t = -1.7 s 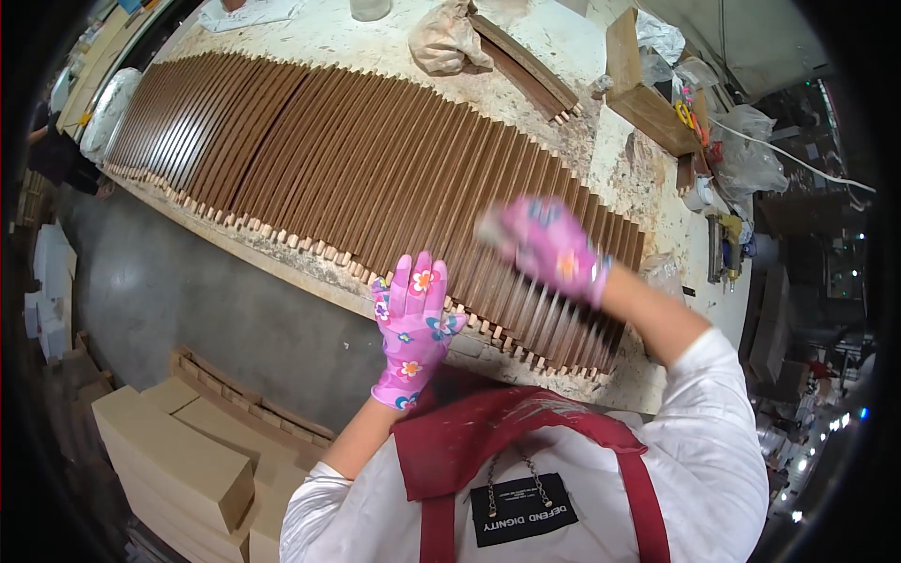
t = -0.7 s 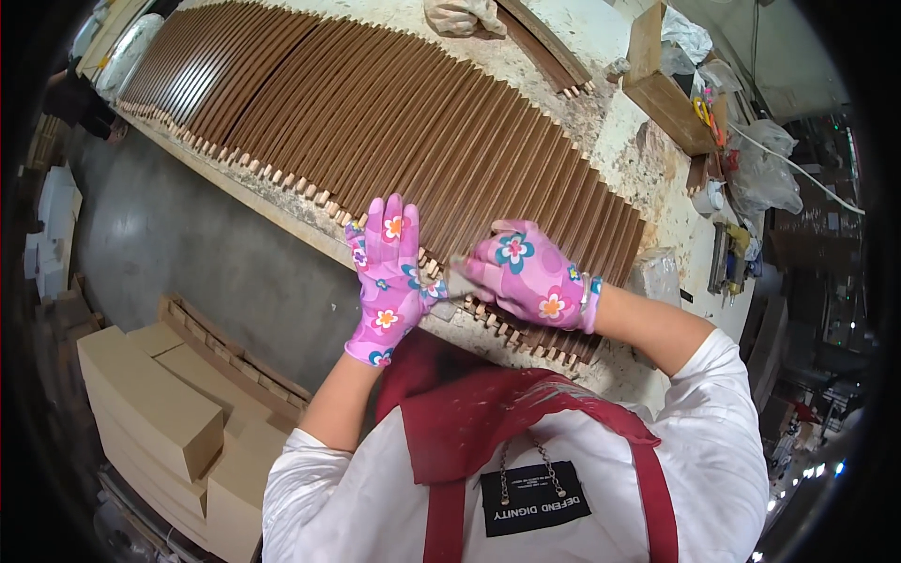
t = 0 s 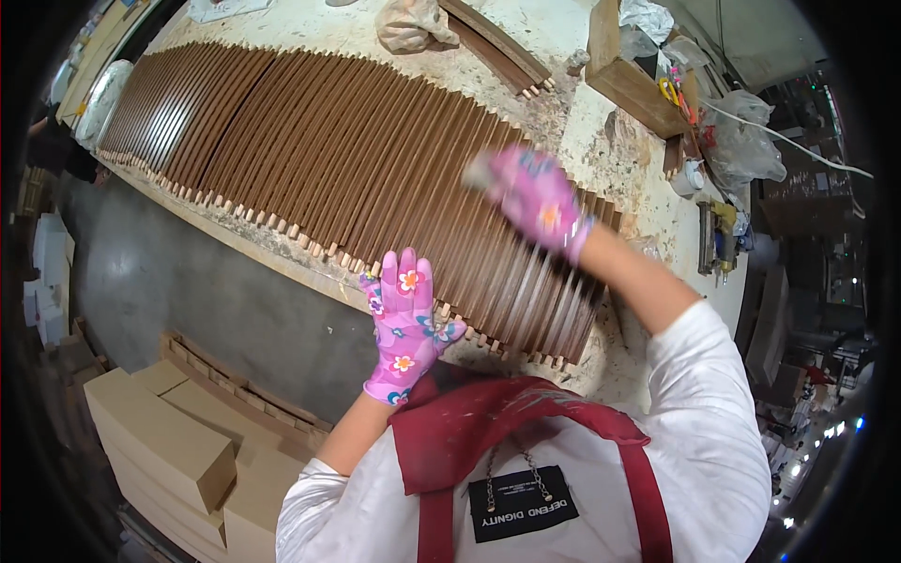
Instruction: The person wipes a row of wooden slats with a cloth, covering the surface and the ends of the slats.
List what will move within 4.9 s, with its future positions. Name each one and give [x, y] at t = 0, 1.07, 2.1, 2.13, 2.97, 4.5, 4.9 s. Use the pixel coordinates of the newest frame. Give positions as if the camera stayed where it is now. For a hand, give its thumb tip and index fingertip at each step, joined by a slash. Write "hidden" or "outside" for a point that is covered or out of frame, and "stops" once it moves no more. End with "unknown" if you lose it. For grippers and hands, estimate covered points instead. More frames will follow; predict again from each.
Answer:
small gray-brown sanding pad: [479, 173] [492, 242] [533, 233] [543, 233] [548, 184] [531, 328] [571, 222]
left hand: [467, 323]/[426, 258] [479, 325]/[437, 267] [502, 337]/[442, 295] [502, 339]/[442, 298] [513, 339]/[460, 305] [510, 341]/[454, 307] [509, 340]/[452, 307]
right hand: [485, 191]/[487, 169] [500, 242]/[499, 226] [543, 233]/[514, 229] [562, 220]/[528, 213] [559, 205]/[542, 182] [548, 319]/[543, 311] [578, 237]/[573, 215]

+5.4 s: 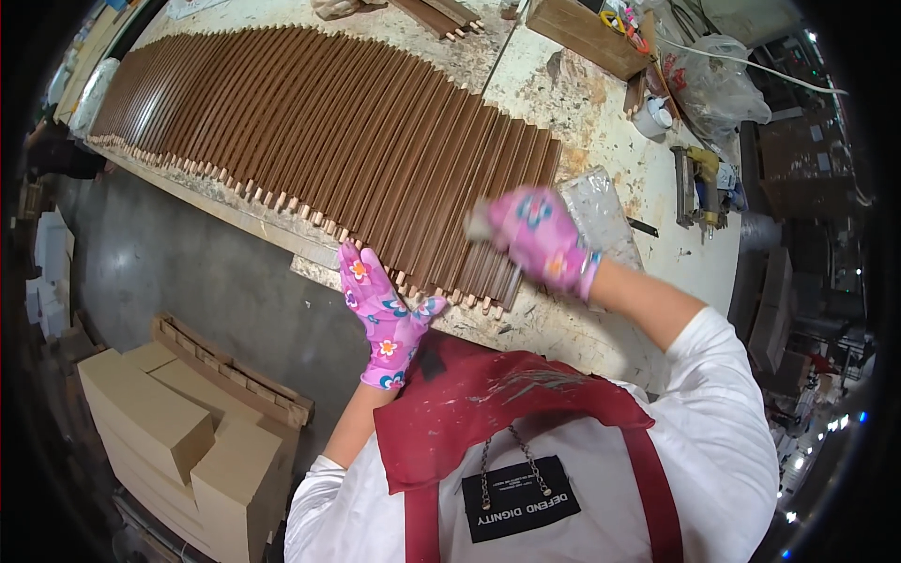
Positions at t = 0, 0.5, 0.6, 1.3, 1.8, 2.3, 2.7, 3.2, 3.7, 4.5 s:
small gray-brown sanding pad: [479, 225] [459, 302] [471, 285] [510, 193] [533, 144] [482, 274] [591, 240] [568, 243] [548, 166] [575, 143]
left hand: [446, 294]/[363, 247] [446, 290]/[363, 245] [445, 291]/[363, 244] [485, 320]/[500, 296] [501, 337]/[514, 317] [496, 336]/[505, 317] [510, 173]/[526, 158] [548, 145]/[566, 159] [545, 151]/[542, 158] [557, 141]/[549, 150]
right hand: [499, 232]/[482, 209] [484, 305]/[465, 286] [496, 284]/[480, 265] [519, 202]/[514, 165] [541, 152]/[534, 128] [502, 263]/[499, 263] [584, 246]/[599, 213] [554, 228]/[573, 213] [546, 172]/[561, 165] [575, 154]/[579, 142]

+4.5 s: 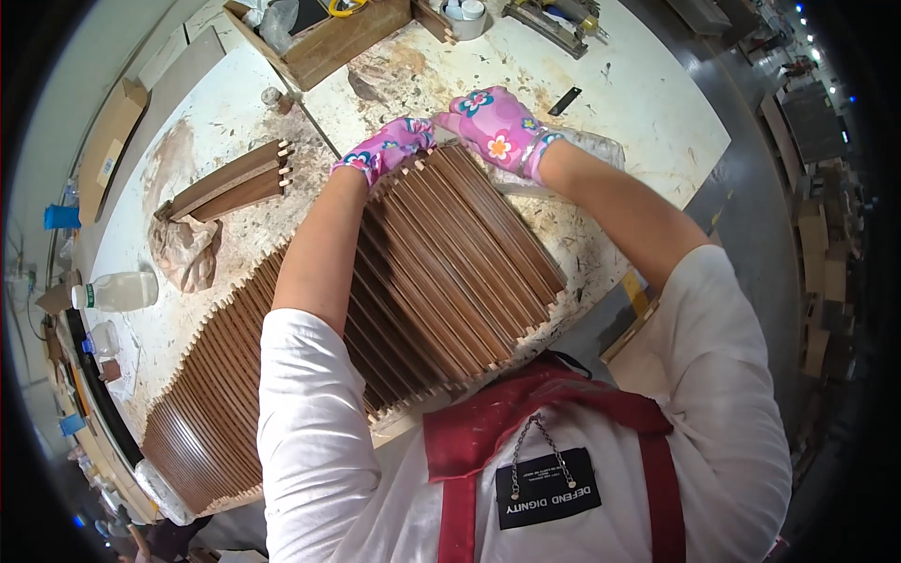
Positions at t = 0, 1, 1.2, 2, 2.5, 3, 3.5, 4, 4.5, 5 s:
small gray-brown sanding pad: [448, 124] [496, 220] [483, 219] [460, 190] [468, 212] [393, 195] [379, 200] [413, 241] [542, 339] [426, 206]
curved brown wooden slat: hidden hidden [441, 271] [448, 287] [435, 309] [433, 301] [431, 286] stops
left hand: [436, 138]/[439, 150] [438, 136]/[440, 144] [416, 124]/[419, 118] [427, 272]/[433, 239] [387, 264]/[399, 235] [377, 212]/[374, 173] [360, 199]/[375, 177] [387, 183]/[385, 182] stops
right hand: [461, 136]/[450, 122] [521, 203]/[513, 170] [494, 238]/[492, 198] [464, 206]/[454, 171] [471, 225]/[458, 183] [419, 194]/[391, 173] [405, 197]/[381, 189] [420, 234]/[422, 224] [552, 327]/[538, 323] [444, 203]/[418, 189]

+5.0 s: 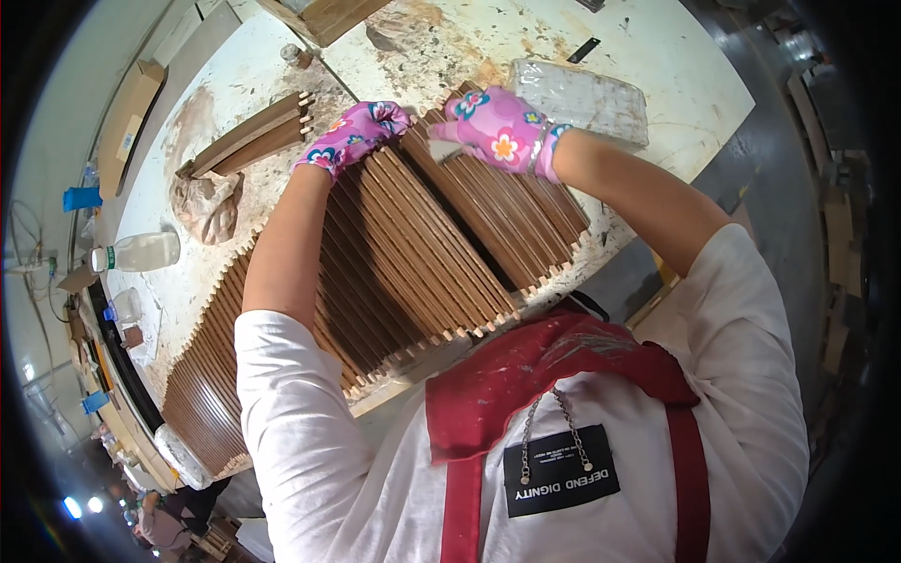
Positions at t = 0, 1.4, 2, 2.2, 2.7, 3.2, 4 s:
small gray-brown sanding pad: [445, 146] [602, 223] [562, 197] [561, 240] [581, 260] [572, 227] [455, 135]
left hand: [408, 126]/[407, 127] [474, 175]/[492, 119] [504, 169]/[512, 124] [499, 174]/[506, 128] [503, 170]/[509, 124] [505, 180]/[481, 125] [536, 291]/[500, 249]
right hand: [463, 144]/[436, 131] [612, 240]/[594, 209] [578, 217]/[559, 195] [583, 240]/[562, 231] [593, 248]/[566, 238] [593, 235]/[567, 208] [467, 147]/[430, 110]

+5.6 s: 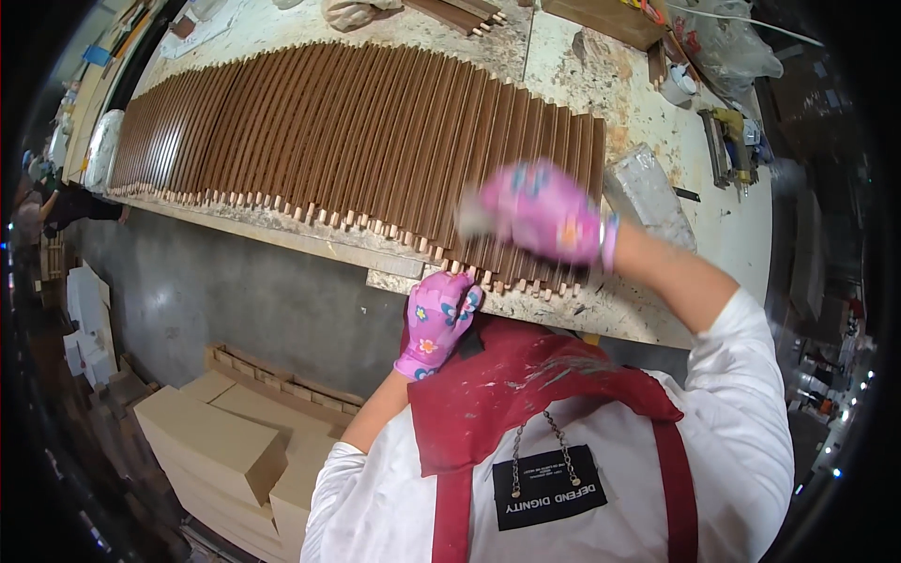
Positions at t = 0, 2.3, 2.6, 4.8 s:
small gray-brown sanding pad: [476, 215] [418, 113] [412, 196] [407, 64]
left hand: [473, 294]/[466, 278] [413, 278]/[419, 251] [406, 271]/[411, 236] [330, 57]/[342, 41]
right hand: [493, 223]/[475, 204] [421, 134]/[421, 115] [419, 188]/[422, 166] [408, 74]/[410, 59]

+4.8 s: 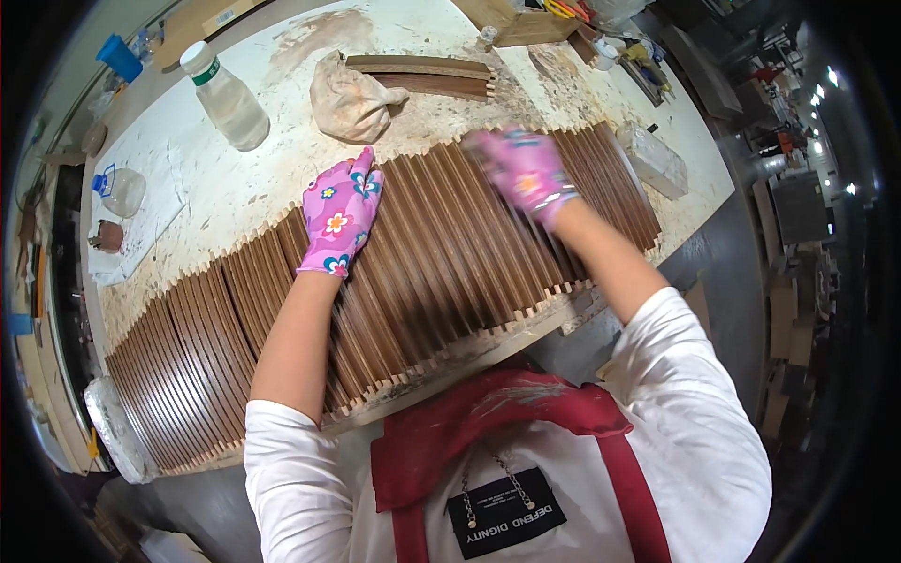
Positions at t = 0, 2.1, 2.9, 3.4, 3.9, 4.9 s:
small gray-brown sanding pad: [479, 149] [541, 239] [542, 248] [462, 218] [517, 322] [425, 278]
left hand: [380, 173]/[372, 150] [385, 160]/[365, 129] [316, 246]/[318, 196] [310, 252]/[314, 201] [316, 249]/[320, 198] [355, 233]/[361, 178]
right hand: [487, 158]/[479, 143] [583, 239]/[542, 226] [538, 263]/[542, 220] [467, 212]/[442, 190] [533, 324]/[512, 305] [439, 312]/[430, 276]

